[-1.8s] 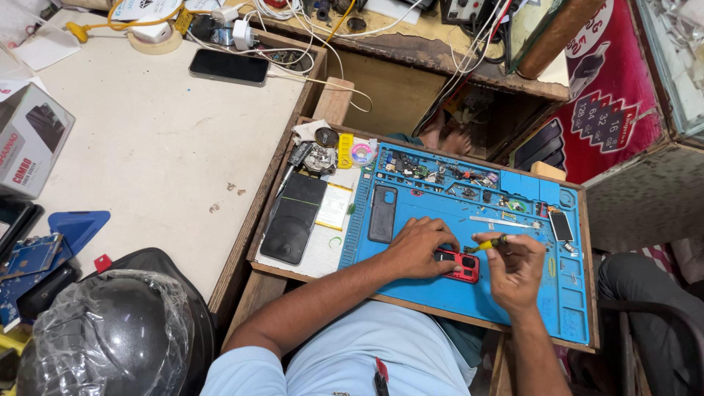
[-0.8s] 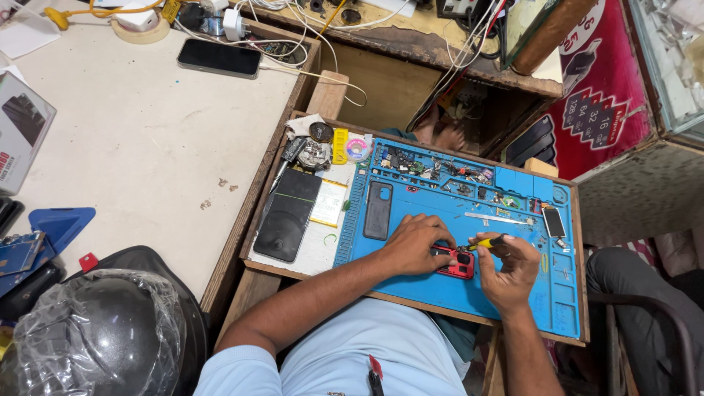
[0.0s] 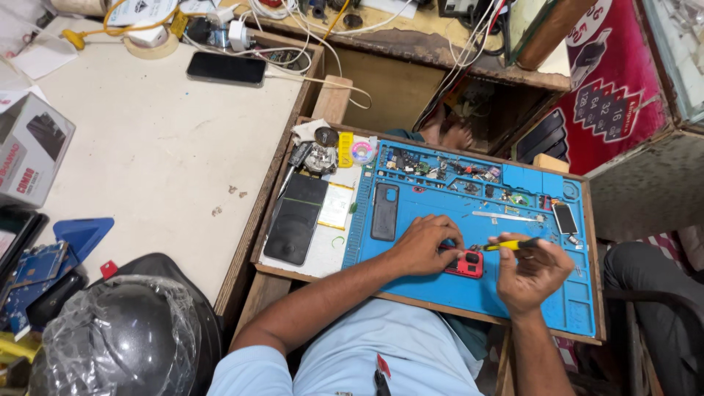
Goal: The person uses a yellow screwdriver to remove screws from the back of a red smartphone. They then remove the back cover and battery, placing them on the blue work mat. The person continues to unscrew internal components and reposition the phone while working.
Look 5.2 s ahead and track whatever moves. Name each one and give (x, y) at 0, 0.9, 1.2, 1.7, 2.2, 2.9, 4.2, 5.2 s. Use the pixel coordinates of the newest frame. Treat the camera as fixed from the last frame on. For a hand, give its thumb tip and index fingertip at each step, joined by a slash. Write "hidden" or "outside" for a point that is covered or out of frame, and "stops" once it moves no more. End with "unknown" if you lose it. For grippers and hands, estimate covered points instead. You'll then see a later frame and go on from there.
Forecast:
yellow and black screwdriver: (507, 245) (516, 266) (510, 271) (486, 264) (488, 270) (491, 266) (484, 261) (486, 259)
left hand: (460, 258)/(460, 252) (393, 220)/(395, 212) (422, 246)/(424, 231) (446, 272)/(453, 249) (444, 280)/(452, 253) (445, 279)/(450, 252) stops
right hand: (505, 246)/(539, 242) (508, 270)/(546, 262) (502, 275)/(537, 267) (477, 269)/(509, 259) (477, 273)/(507, 270) (481, 271)/(513, 265) (471, 279)/(500, 262) (473, 266)/(508, 255)

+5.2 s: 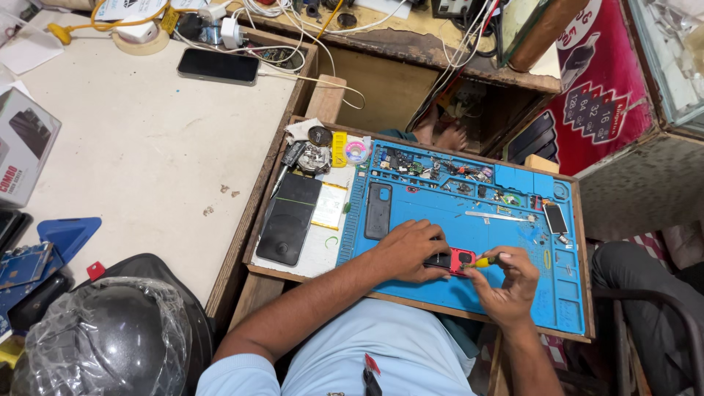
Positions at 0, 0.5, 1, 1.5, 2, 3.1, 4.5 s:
yellow and black screwdriver: (482, 263) (475, 264) (482, 268) (477, 265) (486, 265) (495, 267) (503, 264)
left hand: (446, 282)/(446, 254) (446, 287)/(443, 254) (446, 282)/(445, 255) (444, 277)/(446, 257) (445, 277)/(447, 263) (450, 275)/(455, 267) (446, 286)/(456, 255)
right hand: (468, 270)/(503, 258) (470, 271)/(493, 256) (473, 273)/(499, 263) (464, 281)/(494, 263) (481, 271)/(508, 259) (491, 271)/(524, 268) (498, 269)/(533, 264)

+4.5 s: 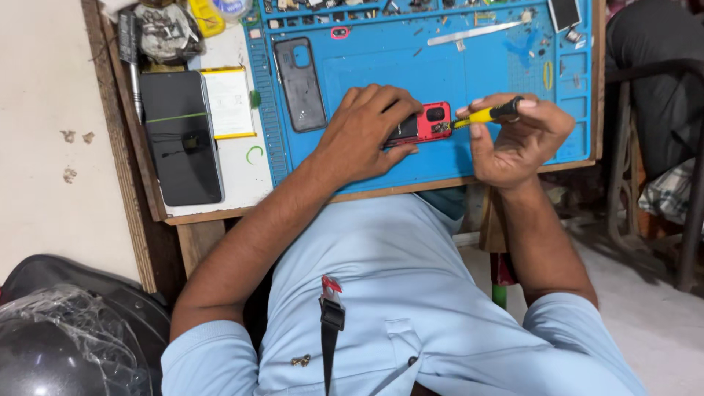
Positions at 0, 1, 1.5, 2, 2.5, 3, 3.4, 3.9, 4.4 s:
yellow and black screwdriver: (482, 116) (458, 133) (458, 132) (468, 129) (486, 126) (477, 126) (493, 127) (481, 119) (458, 106)
red mobile phone: (411, 124) (410, 143) (407, 146) (404, 141) (397, 136) stops
left hand: (412, 157)/(418, 116) (411, 166)/(413, 125) (407, 169)/(409, 128) (416, 163)/(418, 147) (395, 138)/(394, 122) (279, 93)/(269, 87) (256, 74)/(255, 63) (301, 93)/(295, 81) (387, 166)/(386, 118)
right hand: (475, 122)/(524, 108) (448, 146)/(495, 120) (455, 139)/(493, 114) (462, 136)/(507, 115) (483, 130)/(535, 117) (471, 131)/(520, 117) (488, 132)/(539, 120) (480, 125)/(532, 107) (451, 110)/(497, 93)

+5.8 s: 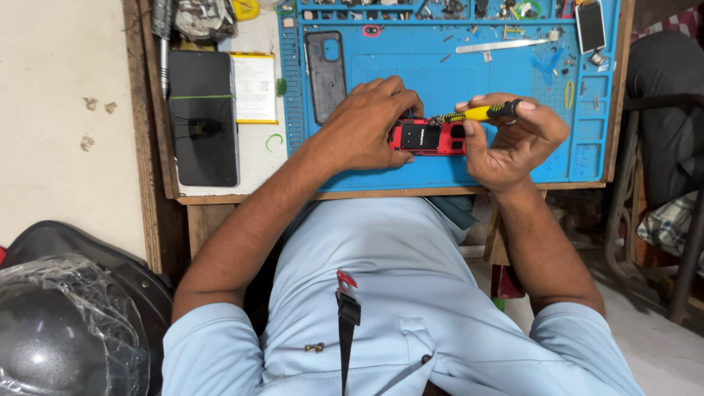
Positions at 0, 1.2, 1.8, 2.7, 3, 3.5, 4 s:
yellow and black screwdriver: (477, 113) (438, 110) (491, 136) (437, 114) (436, 111) (434, 117) (435, 119)
red mobile phone: (429, 137) (399, 144) (462, 162) (414, 146) stops
left hand: (407, 162)/(414, 121) (392, 164)/(395, 118) (436, 187)/(445, 143) (403, 154)/(398, 129) stops
right hand: (467, 120)/(519, 110) (418, 140)/(447, 104) (481, 140)/(504, 120) (435, 122)/(469, 100) (432, 119)/(470, 97) (425, 134)/(463, 107) (440, 123)/(468, 105)

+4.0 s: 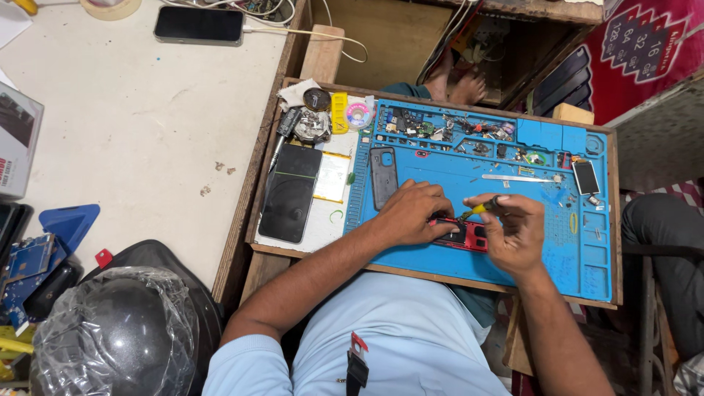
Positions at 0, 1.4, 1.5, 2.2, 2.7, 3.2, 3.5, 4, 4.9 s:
yellow and black screwdriver: (477, 209) (480, 233) (477, 236) hidden hidden hidden (538, 222) (573, 202) (471, 233)
red mobile phone: (459, 234) (457, 242) (457, 242) (457, 242) (431, 227) (440, 229) (451, 225) (443, 212) (447, 238)
left hand: (452, 234)/(447, 222) (384, 206)/(378, 200) (375, 204)/(371, 199) (409, 210)/(411, 198) (411, 247)/(426, 216) (427, 242)/(437, 214) (438, 228)/(444, 212) (429, 197)/(430, 199) (425, 252)/(430, 223)
right hand: (481, 214)/(503, 200) (476, 239)/(506, 223) (470, 240)/(499, 224) (459, 259)/(462, 254) (442, 249)/(452, 240) (439, 254)/(453, 239) (522, 228)/(581, 222) (574, 199)/(633, 197) (459, 243)/(496, 228)

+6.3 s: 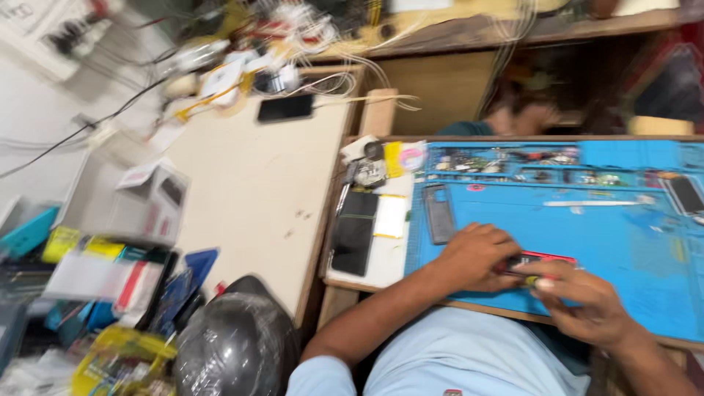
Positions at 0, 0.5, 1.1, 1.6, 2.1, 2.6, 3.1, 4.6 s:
yellow and black screwdriver: (533, 283) (546, 269) (550, 272) (540, 273) (546, 269) (551, 266) (572, 264) (565, 262)
red mobile phone: (539, 266) (529, 261) (530, 262) (523, 261) (525, 261) (527, 256) (523, 262) (523, 262)
left hand: (524, 286)/(521, 257) (519, 279)/(516, 248) (515, 283)/(511, 248) (516, 288)/(509, 250) (514, 281)/(516, 258) (512, 279)/(516, 271) (425, 203)/(424, 194) (436, 193)/(435, 192)
right hand: (540, 298)/(544, 283) (547, 274)/(557, 262) (550, 278)/(566, 268) (532, 287)/(553, 272) (543, 277)/(563, 263) (550, 277)/(576, 262) (569, 272)/(614, 263) (563, 267)/(596, 255)

